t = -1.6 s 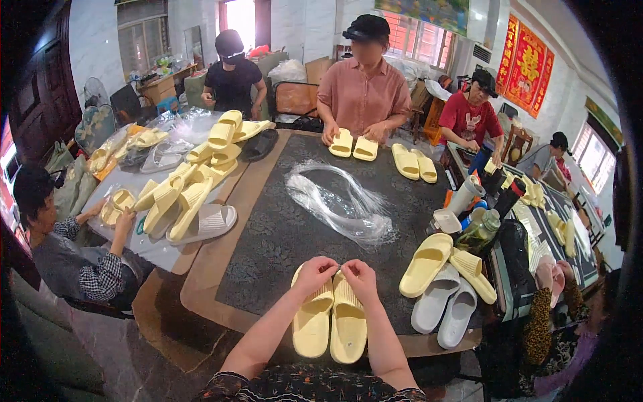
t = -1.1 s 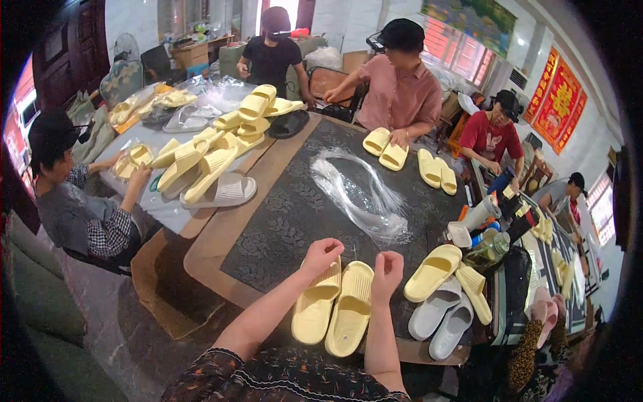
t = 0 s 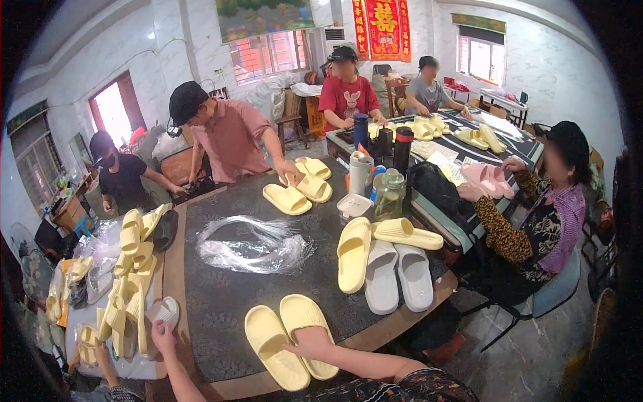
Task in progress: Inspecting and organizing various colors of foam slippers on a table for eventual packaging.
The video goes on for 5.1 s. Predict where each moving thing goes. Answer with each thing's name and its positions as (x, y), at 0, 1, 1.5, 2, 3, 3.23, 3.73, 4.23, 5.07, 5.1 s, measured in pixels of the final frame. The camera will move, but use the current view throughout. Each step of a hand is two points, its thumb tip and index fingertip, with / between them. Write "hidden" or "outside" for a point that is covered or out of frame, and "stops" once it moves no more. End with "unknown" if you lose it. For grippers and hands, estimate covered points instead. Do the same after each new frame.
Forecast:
pair of yellow foam slippers: (291, 342) (337, 304) (378, 233) (365, 245) stops
pair of gray foam slippers: (163, 317) (224, 332) (269, 331) (263, 331) (306, 306) (305, 312) (303, 325) (294, 346) stops
pair of yellow foam slippers: (128, 317) (187, 342) (217, 357) (213, 353) (192, 359) stops
left hand: (169, 325)/(162, 321) (256, 348)/(248, 334) (314, 355)/(296, 327) (207, 337)/(194, 322) (178, 332)/(174, 326) (225, 336)/(208, 312) (270, 334)/(255, 305) (260, 349)/(254, 324) (280, 306)/(281, 305) (280, 306)/(280, 305)
right hand: (283, 347)/(302, 343) (339, 315)/(352, 314) (376, 233)/(385, 232) (320, 319)/(319, 299) (350, 301)/(354, 284) (346, 305)/(351, 290) (329, 303)/(328, 286) (330, 325)/(321, 309) (319, 330)/(317, 312) (318, 331)/(317, 313)

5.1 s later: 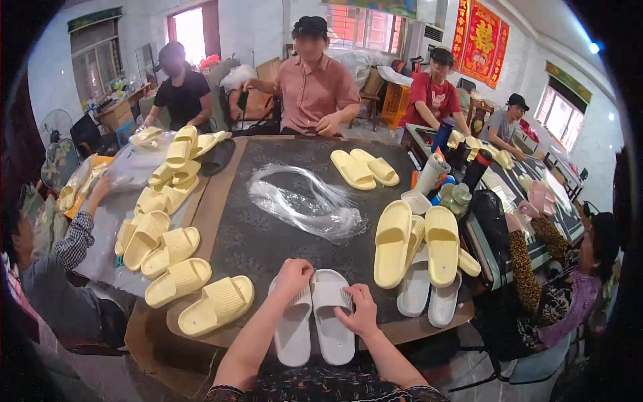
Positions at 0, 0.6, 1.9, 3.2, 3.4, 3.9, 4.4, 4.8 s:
right hand: (339, 309)/(347, 290) (324, 264)/(328, 264) (320, 264)/(321, 263) stops

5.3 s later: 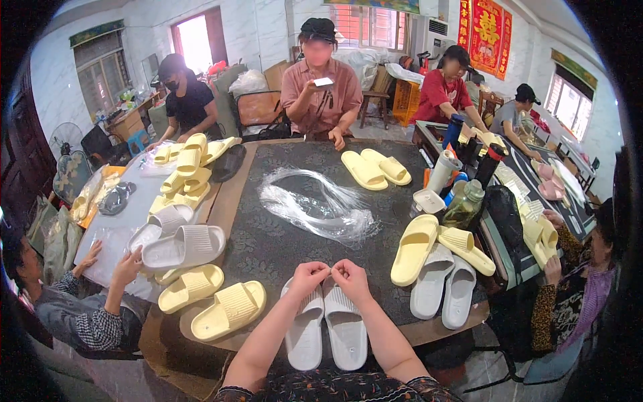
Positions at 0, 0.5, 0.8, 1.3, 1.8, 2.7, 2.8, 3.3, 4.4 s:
pair of gray foam slippers: (325, 324) (325, 323) (325, 322) (325, 323) (324, 322) (330, 321) (328, 322) (325, 324) (458, 253)
pair of yellow foam slippers: (210, 299) (210, 299) (210, 299) (210, 299) (210, 299) (210, 299) (210, 299) (210, 299) (300, 314)
left hand: (329, 271)/(329, 271) (326, 267)/(326, 267) (327, 269)/(328, 270) (327, 270)/(328, 271) (327, 272)/(328, 273) (317, 254)/(319, 258) (314, 254)/(316, 258) (250, 284)/(240, 272) (297, 320)/(292, 318)
right hand: (334, 271)/(336, 271) (334, 271)/(336, 271) (335, 271)/(337, 271) (335, 271)/(336, 270) (333, 272)/(334, 270) (344, 275)/(346, 272) (336, 296)/(342, 295) (319, 323)/(342, 323) (458, 249)/(466, 249)

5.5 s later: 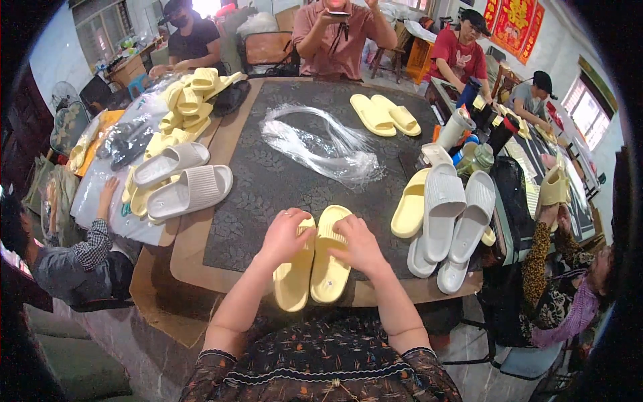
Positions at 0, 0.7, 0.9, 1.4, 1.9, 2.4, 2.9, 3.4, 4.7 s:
left hand: (311, 229)/(307, 217) (309, 204)/(311, 206) (306, 202)/(309, 203) (316, 209)/(316, 209) (318, 208)/(316, 206) (317, 211)/(315, 209) stops
right hand: (335, 247)/(339, 231) (332, 224)/(339, 221) (322, 216)/(326, 216) (324, 213)/(324, 213) (326, 212)/(327, 213) (329, 212)/(330, 212) stops

